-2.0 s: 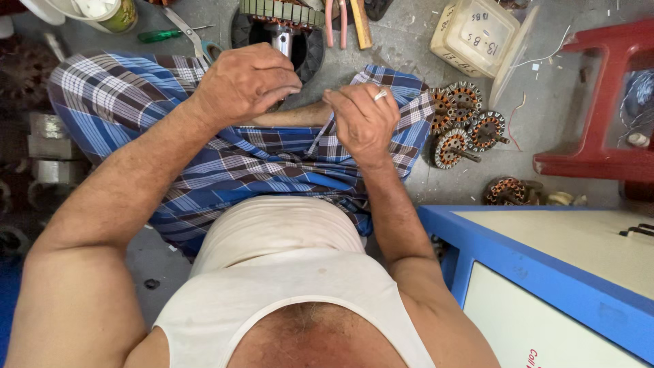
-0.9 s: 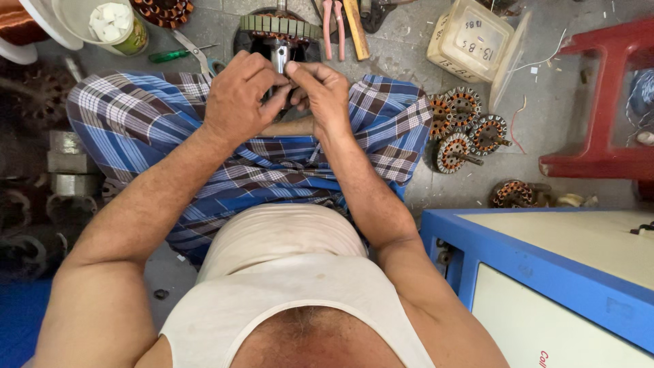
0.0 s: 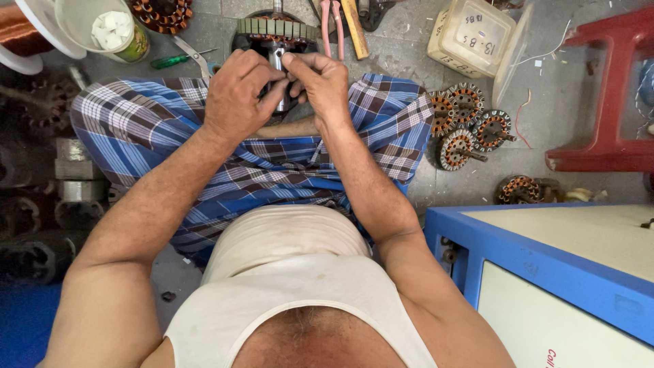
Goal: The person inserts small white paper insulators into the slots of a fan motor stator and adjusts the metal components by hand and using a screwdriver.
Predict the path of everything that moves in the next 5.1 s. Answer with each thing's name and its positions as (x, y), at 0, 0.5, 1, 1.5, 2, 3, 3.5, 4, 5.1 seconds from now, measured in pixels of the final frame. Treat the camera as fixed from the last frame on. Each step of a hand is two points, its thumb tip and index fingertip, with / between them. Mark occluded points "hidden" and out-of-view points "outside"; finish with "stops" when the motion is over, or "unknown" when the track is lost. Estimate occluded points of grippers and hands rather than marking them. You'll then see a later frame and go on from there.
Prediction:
copper-wound fan stator with steel shaft: (278, 31) (276, 29) (276, 30) (273, 32) (267, 32) (265, 24) (268, 24) (265, 29) (277, 56)
black plastic spool stand: (275, 53) (275, 53) (275, 53) (275, 53) (275, 53) (275, 53) (275, 53) (275, 53) (272, 70)
left hand: (286, 82)/(276, 77) (285, 75)/(277, 70) (285, 67)/(275, 65) (283, 65)/(271, 64) (281, 58)/(267, 60) (277, 57)/(275, 50) (281, 64)/(277, 58) (271, 64)/(256, 66) (287, 106)/(271, 110)
right hand: (287, 59)/(289, 63) (291, 56)/(288, 58) (291, 57)/(290, 65) (292, 53)/(289, 63) (319, 43)/(316, 51) outside outside outside (298, 27)/(285, 10)

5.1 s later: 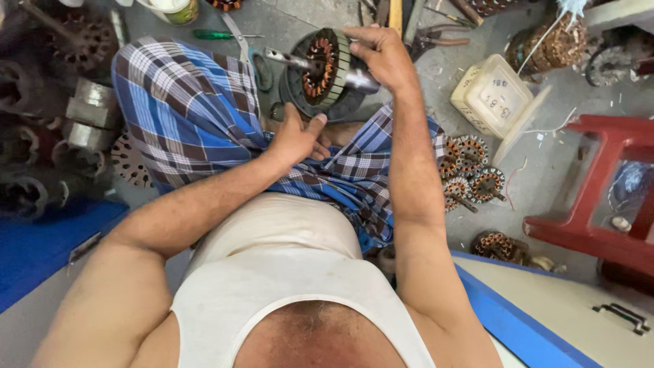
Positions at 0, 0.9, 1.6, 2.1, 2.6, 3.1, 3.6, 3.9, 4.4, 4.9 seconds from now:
copper-wound fan stator with steel shaft: (327, 68) (330, 77) (325, 77) (352, 69) (357, 79) (356, 88) (359, 80) (361, 79) (363, 85) (361, 86)
black plastic spool stand: (322, 80) (336, 79) (333, 76) (333, 70) (339, 81) stops
left hand: (324, 116)/(306, 115) (232, 43)/(228, 35) (313, 27)/(312, 25) (333, 124)/(327, 110) (350, 152)/(351, 125) (340, 131)/(370, 34) (337, 118)/(362, 38) (342, 99)/(370, 41) (342, 101)/(374, 51) (347, 90)/(374, 47)
right hand: (352, 48)/(345, 31) (361, 96)/(380, 60) (358, 75)/(358, 59) (316, 34)/(306, 18) (317, 43)/(307, 18) (392, 109)/(393, 92) (403, 92)/(413, 76) (369, 99)/(375, 90) (367, 101)/(370, 100) (374, 86)/(370, 97)

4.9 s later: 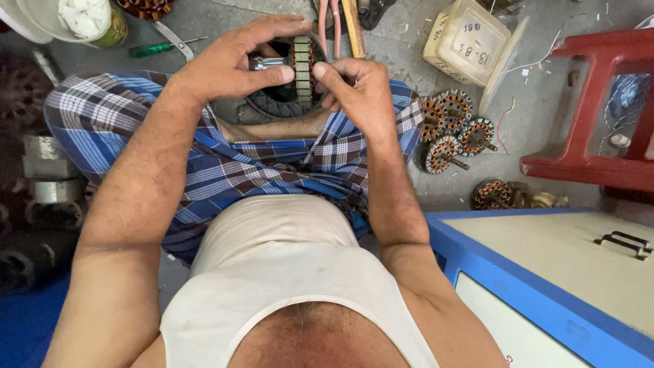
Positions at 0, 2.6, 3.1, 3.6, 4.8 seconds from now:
copper-wound fan stator with steel shaft: (305, 72) (306, 30) stops
left hand: (290, 80)/(306, 26) outside outside outside outside
right hand: (320, 67)/(320, 79) outside unknown

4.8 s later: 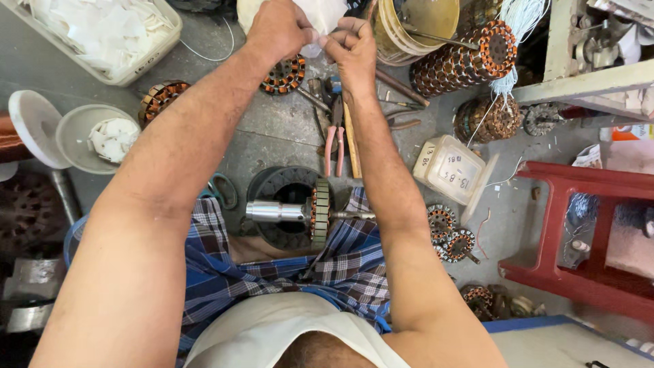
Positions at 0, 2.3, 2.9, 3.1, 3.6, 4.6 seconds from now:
white plastic bag: (307, 16) (278, 60) (278, 60) hidden hidden hidden
left hand: (314, 33)/(306, 30) (266, 135)/(252, 109) (263, 139)/(250, 114) (263, 139)/(252, 117) (263, 142)/(248, 136) (264, 149)/(251, 132)
right hand: (323, 40)/(342, 24) (351, 42)/(354, 42) (362, 57)/(365, 58) (361, 83)/(363, 83) (342, 115)/(345, 112) (307, 161)/(302, 129)

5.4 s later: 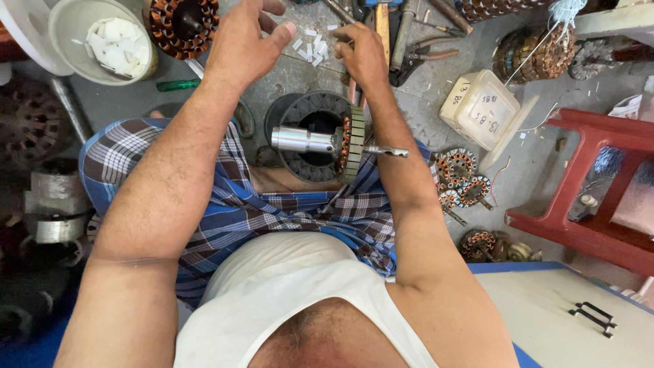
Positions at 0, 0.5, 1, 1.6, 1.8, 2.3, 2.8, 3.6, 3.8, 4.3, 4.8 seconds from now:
small white paper insulator: hidden (324, 50) (382, 63) (340, 220) (337, 222) (338, 230) (348, 200) (347, 204) (349, 207) (350, 204) (360, 164)
left hand: (290, 29)/(277, 8) (289, 32)/(274, 12) (288, 57)/(277, 54) (331, 221)/(331, 216) (330, 227)/(331, 218) (331, 231)/(327, 225) (339, 214)/(343, 193) (341, 212)/(343, 196) (343, 215)/(347, 201) (349, 212)/(345, 204) (335, 156)/(354, 118)
right hand: (338, 46)/(336, 33) (325, 53)/(330, 44) (386, 66)/(390, 59) (344, 224)/(348, 214) (340, 225)/(344, 216) (344, 225)/(345, 219) (354, 204)/(356, 193) (349, 211)/(356, 199) (350, 211)/(356, 201) (350, 205)/(356, 199) (362, 172)/(367, 164)

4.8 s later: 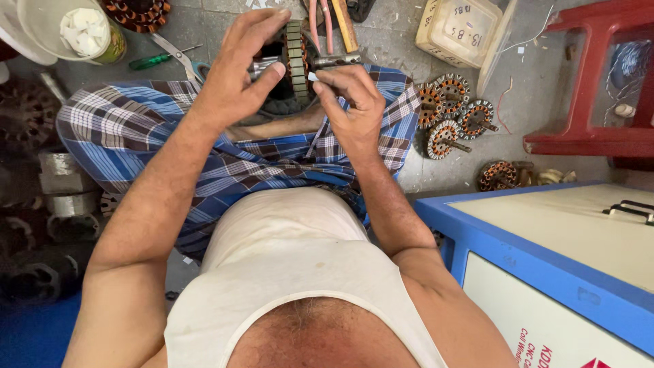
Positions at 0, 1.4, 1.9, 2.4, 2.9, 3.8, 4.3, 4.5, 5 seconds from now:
left hand: (282, 70)/(287, 16) (290, 76)/(297, 31) (291, 76)/(298, 32) (293, 77)/(297, 33) (291, 77)/(296, 32) (290, 83)/(282, 65) (287, 83)/(281, 68) (288, 79)/(281, 68) (273, 86)/(261, 16)
right hand: (317, 85)/(320, 74) (314, 84)/(316, 75) (315, 84)/(316, 73) (317, 82)/(316, 72) (314, 79)/(315, 68) (314, 77)/(312, 71) (312, 75)/(319, 52) (315, 76)/(317, 49) (355, 44)/(364, 37)

